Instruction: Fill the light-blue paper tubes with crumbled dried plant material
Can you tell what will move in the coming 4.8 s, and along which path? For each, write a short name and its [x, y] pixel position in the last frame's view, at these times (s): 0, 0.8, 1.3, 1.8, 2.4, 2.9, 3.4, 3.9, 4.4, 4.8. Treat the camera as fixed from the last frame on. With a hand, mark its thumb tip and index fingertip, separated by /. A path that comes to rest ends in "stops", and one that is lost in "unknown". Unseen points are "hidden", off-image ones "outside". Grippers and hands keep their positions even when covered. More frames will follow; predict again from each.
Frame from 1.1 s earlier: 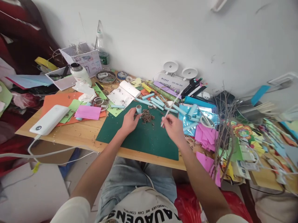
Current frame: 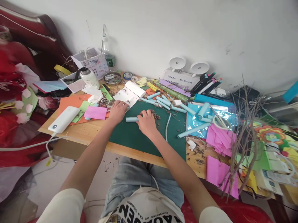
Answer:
wide light-blue paper tube: [134, 120] [124, 119] stops
narrow light-blue paper tube: [127, 107] [137, 106] [150, 114] stops
left hand: [127, 109]/[130, 107] [137, 104]/[135, 102] [151, 116]/[152, 114] [151, 115]/[151, 112] [149, 114]/[149, 111] [151, 115]/[151, 113] stops
right hand: [137, 121]/[137, 118] [149, 118]/[147, 114] [159, 112]/[157, 111] [153, 112]/[152, 112] [151, 112]/[146, 113] [151, 113]/[148, 114] [154, 112]/[151, 111] [153, 114]/[147, 114] [153, 112]/[153, 110] [155, 118]/[148, 113]

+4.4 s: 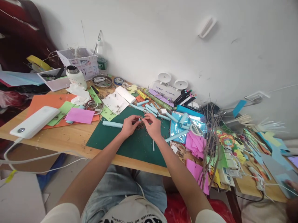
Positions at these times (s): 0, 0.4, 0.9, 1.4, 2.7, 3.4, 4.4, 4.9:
right hand: [143, 119]/[143, 117] [145, 125]/[138, 120] [147, 124]/[142, 120] [142, 121]/[138, 117] [139, 121]/[141, 119] [139, 122]/[141, 120] [143, 120]/[142, 121] [142, 121]/[141, 121]

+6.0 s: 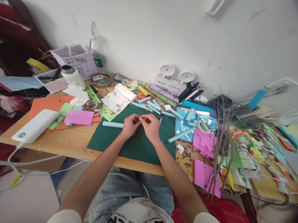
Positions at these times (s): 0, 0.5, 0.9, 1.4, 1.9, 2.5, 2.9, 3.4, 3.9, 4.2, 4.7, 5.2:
narrow light-blue paper tube: [139, 119] [141, 119] [138, 121] [140, 122] [141, 122] [141, 121] [142, 121] [140, 120] [140, 122] [141, 122] [141, 119] [128, 115]
left hand: [142, 121]/[141, 120] [143, 122]/[139, 121] [141, 121]/[140, 119] [142, 123]/[141, 121] [143, 123]/[142, 121] [143, 123]/[142, 121] [143, 122]/[143, 121] [142, 123]/[141, 121] [141, 123]/[141, 122] [142, 124]/[141, 122] [142, 123]/[143, 121] [127, 117]/[130, 115]
right hand: [142, 118]/[142, 118] [145, 115]/[143, 115] [141, 120]/[140, 121] [143, 121]/[142, 121] [145, 119]/[145, 120] [145, 120]/[142, 123] [144, 120]/[143, 121] [143, 121]/[142, 123] [144, 122]/[143, 123] [144, 122]/[143, 123] [146, 121]/[142, 123] [149, 122]/[147, 119]

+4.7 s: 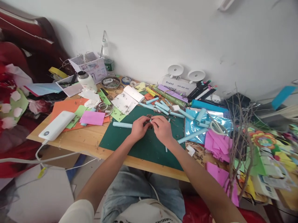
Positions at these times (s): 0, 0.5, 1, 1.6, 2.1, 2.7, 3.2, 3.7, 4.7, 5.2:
narrow light-blue paper tube: [150, 120] [136, 116] [132, 117] [127, 119] stops
light-blue paper tube: [162, 110] [162, 110] [162, 110] [163, 109] [163, 113] [148, 117] [142, 117] [141, 115] [144, 120] [150, 120]
thin pale-blue tamping stick: [166, 148] [166, 148] [166, 148] [166, 148] [166, 148] [168, 136] [171, 135] [170, 131] [171, 136] [162, 143]
left hand: [150, 123]/[152, 122] [136, 118]/[138, 116] unknown
right hand: [154, 121]/[151, 124] [158, 123]/[156, 120] [172, 123]/[170, 121] [168, 114]/[165, 113] [165, 120]/[166, 119] [166, 128]/[167, 128] [169, 130]/[168, 134] [169, 131]/[170, 134] [172, 135]/[167, 137] [159, 143]/[156, 150]

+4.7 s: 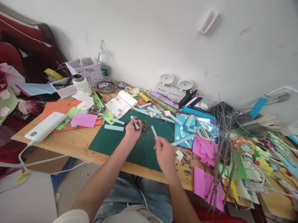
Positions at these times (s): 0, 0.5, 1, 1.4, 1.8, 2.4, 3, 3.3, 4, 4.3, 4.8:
light-blue paper tube: [135, 123] [141, 123] [145, 131] stops
thin pale-blue tamping stick: [156, 138] [148, 144] [148, 151] [147, 153] [147, 154] [147, 153] [151, 150] [149, 150] stops
left hand: [133, 118]/[135, 117] [140, 119]/[142, 118] [144, 126]/[147, 130] [145, 128]/[148, 134] [146, 129]/[148, 134] [147, 129]/[148, 134] [146, 130]/[147, 132] [145, 129]/[147, 132] stops
right hand: [160, 137]/[156, 139] [148, 145]/[145, 152] [149, 151]/[145, 159] [148, 154]/[145, 163] [148, 155]/[144, 162] [147, 154]/[144, 161] [152, 152]/[148, 159] [150, 152]/[147, 159] stops

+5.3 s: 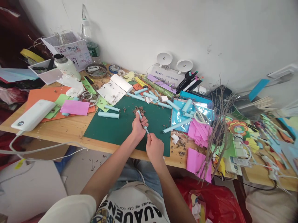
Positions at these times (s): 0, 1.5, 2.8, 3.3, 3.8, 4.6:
thin pale-blue tamping stick: [148, 132] [150, 139] [150, 112] [151, 113] [150, 114] [152, 112]
left hand: [139, 111]/[143, 115] [141, 111]/[144, 118] [142, 118]/[141, 119] stops
right hand: [149, 136]/[148, 139] [148, 136]/[147, 138] [146, 114]/[146, 117] [149, 113]/[147, 114] [145, 116]/[144, 116] [150, 115]/[149, 117]

